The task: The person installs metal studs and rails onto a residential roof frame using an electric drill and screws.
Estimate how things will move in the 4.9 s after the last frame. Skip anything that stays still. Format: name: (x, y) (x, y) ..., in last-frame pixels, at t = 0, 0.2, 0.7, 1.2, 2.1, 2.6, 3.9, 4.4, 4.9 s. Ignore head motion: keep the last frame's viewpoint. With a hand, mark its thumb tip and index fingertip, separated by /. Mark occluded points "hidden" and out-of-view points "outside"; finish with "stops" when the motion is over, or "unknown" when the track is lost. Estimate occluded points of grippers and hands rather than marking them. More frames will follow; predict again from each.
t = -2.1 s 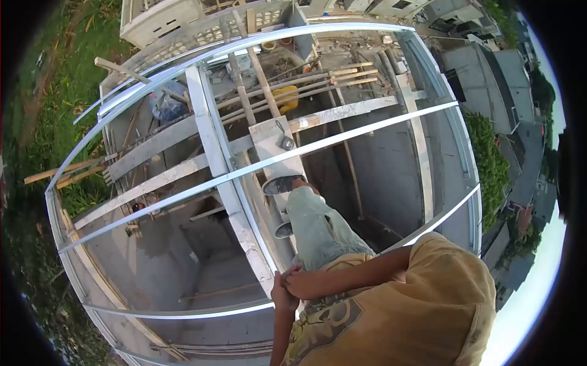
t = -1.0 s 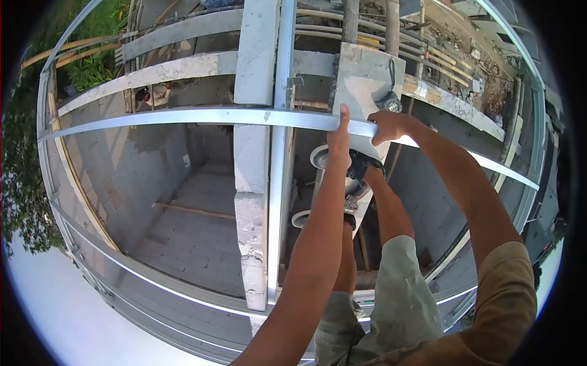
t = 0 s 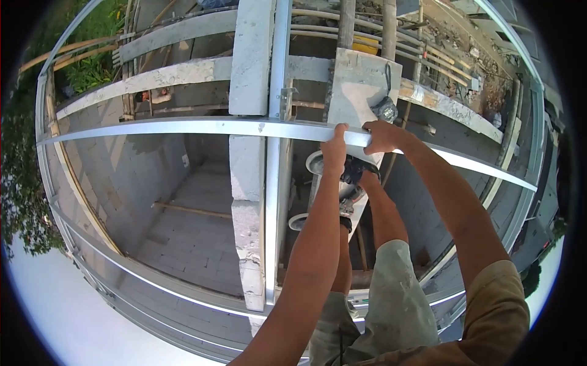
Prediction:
grey and red cordless drill: (348, 205) (348, 205) (343, 203) (339, 205) (320, 251) (295, 326) (270, 335) (265, 324) (264, 319)
small metal screw: hidden hidden hidden hidden hidden (245, 293) (274, 320) (273, 314) (273, 309)
left hand: (342, 124)/(341, 128) (340, 138)/(336, 141) (310, 236)/(315, 230) (298, 239)/(305, 236) (257, 260)/(262, 258) (239, 292)/(245, 291) (275, 321)/(270, 318) (273, 291)/(279, 285) (265, 303)/(266, 295)
right hand: (368, 153)/(367, 132) (369, 139)/(375, 115) (335, 211)/(357, 207) (343, 204)/(343, 199) (337, 264)/(331, 242) (309, 323)/(306, 317) (281, 333)/(265, 320) (270, 321)/(260, 315) (269, 315)/(259, 312)

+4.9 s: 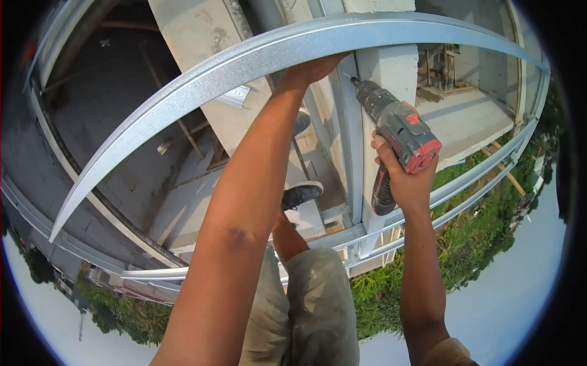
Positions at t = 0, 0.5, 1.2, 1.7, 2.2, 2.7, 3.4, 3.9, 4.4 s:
grey and red cordless drill: (399, 131) (398, 129) (395, 130) (394, 120) (392, 118) (391, 117) (385, 108) (395, 80) (396, 82)
small metal screw: (348, 75) (343, 74) (342, 70) (338, 69) (337, 66) (337, 65) (333, 61) hidden hidden
left hand: (357, 46)/(342, 34) (342, 46)/(336, 33) unknown
right hand: (381, 140)/(399, 112) (377, 144)/(392, 113) (378, 139)/(395, 102) (377, 137)/(393, 97) (378, 135)/(390, 88) (381, 133)/(391, 84) (376, 127)/(385, 76) (377, 103)/(384, 94) (372, 102)/(384, 94)

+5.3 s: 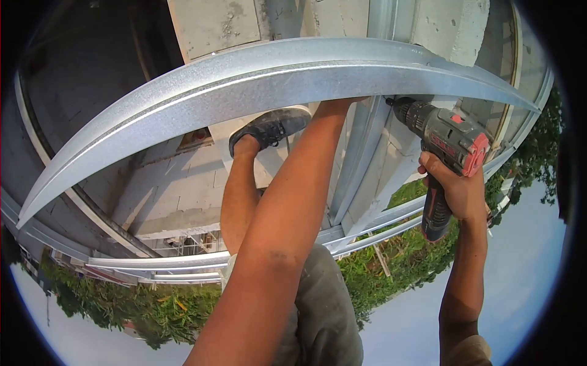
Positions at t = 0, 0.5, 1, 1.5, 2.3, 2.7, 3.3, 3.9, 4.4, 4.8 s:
grey and red cordless drill: (447, 142) (432, 160) (433, 163) (437, 162) (441, 155) (426, 168) (434, 163) (436, 160) (437, 158) (432, 157)
left hand: (380, 75)/(375, 51) (368, 70)/(363, 55) (364, 76)/(356, 62) (358, 82)/(354, 68) (359, 79)/(354, 67) unknown
right hand: (424, 161)/(429, 151) (415, 173)/(427, 142) (415, 176)/(433, 134) (415, 179)/(422, 164) (419, 168)/(450, 129) (414, 178)/(433, 136) (414, 176)/(435, 138) (418, 173)/(436, 133) stops

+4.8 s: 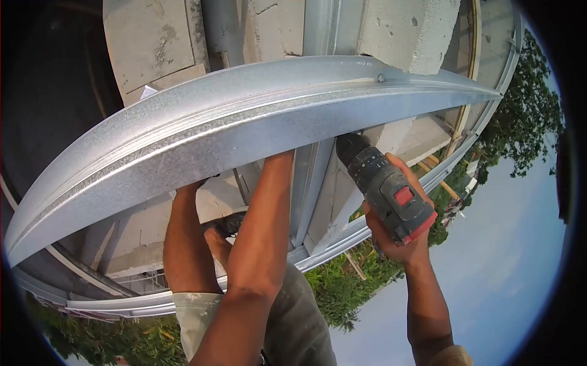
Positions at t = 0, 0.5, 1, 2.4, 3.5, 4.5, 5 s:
grey and red cordless drill: (389, 192) (380, 187) (376, 254) (399, 228) (412, 183) (402, 181) (406, 179)
left hand: (304, 106)/(294, 85) (301, 103)/(291, 83) (258, 159)/(265, 151) (336, 134)/(355, 136) (340, 144)/(309, 97) (335, 136)/(318, 96) (335, 136)/(314, 92)
right hand: (370, 211)/(391, 158) (364, 202)/(380, 149) (361, 269)/(378, 229) (373, 246)/(390, 201) (384, 196)/(386, 184) (373, 196)/(381, 183) (372, 196)/(380, 185)

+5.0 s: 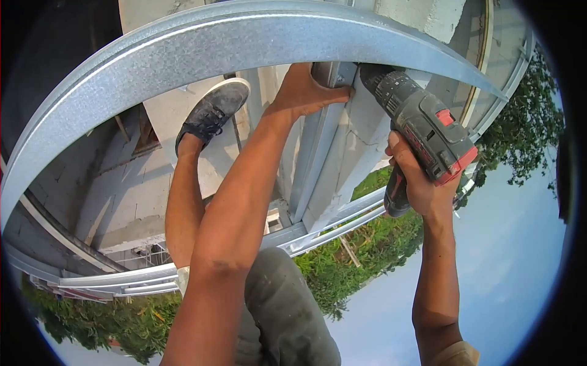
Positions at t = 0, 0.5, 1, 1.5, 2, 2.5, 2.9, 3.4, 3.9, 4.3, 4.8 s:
grey and red cordless drill: (425, 128) (427, 125) (428, 125) (419, 115) (387, 212) (351, 244) (327, 239) (247, 152) (256, 92) (259, 78) (262, 78)
small metal screw: hidden hidden hidden hidden hidden (317, 206) (321, 220) hidden hidden hidden hidden
left hand: (349, 93)/(330, 51) (348, 96)/(330, 53) (348, 95)/(333, 53) (348, 95)/(332, 52) (264, 139)/(266, 135) (322, 202)/(314, 208) (331, 213)/(318, 217) (290, 125)/(284, 121) (290, 76)/(296, 68) (304, 68)/(306, 58) (307, 64)/(312, 63)
right hand: (392, 143)/(398, 135) (401, 137)/(407, 130) (399, 143)/(407, 127) (389, 136)/(406, 81) (366, 224)/(392, 186) (348, 255)/(346, 234) (331, 245)/(316, 233) (263, 147)/(239, 145) (252, 88)/(249, 86) (260, 71)/(252, 74) (270, 61)/(260, 60)

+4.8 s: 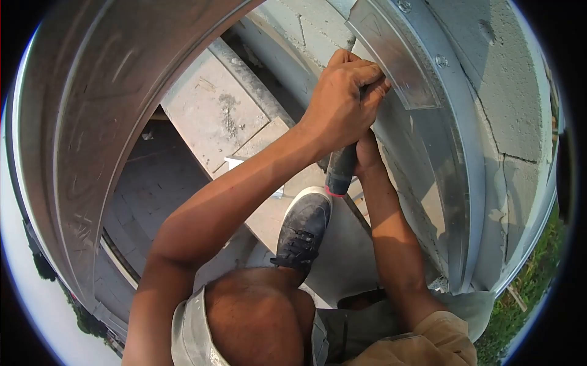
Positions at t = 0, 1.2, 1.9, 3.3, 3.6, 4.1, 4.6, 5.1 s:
grey and red cordless drill: (347, 146) (341, 100) (341, 103) stops
left hand: (385, 91)/(390, 84) (361, 106)/(343, 74) (358, 107)/(342, 76) unknown
right hand: (348, 119)/(337, 125) (339, 106)/(328, 92) (343, 108)/(329, 92) (344, 109)/(329, 93) (342, 107)/(328, 91) (346, 108)/(329, 92) (344, 107)/(329, 94) (346, 108)/(334, 95)

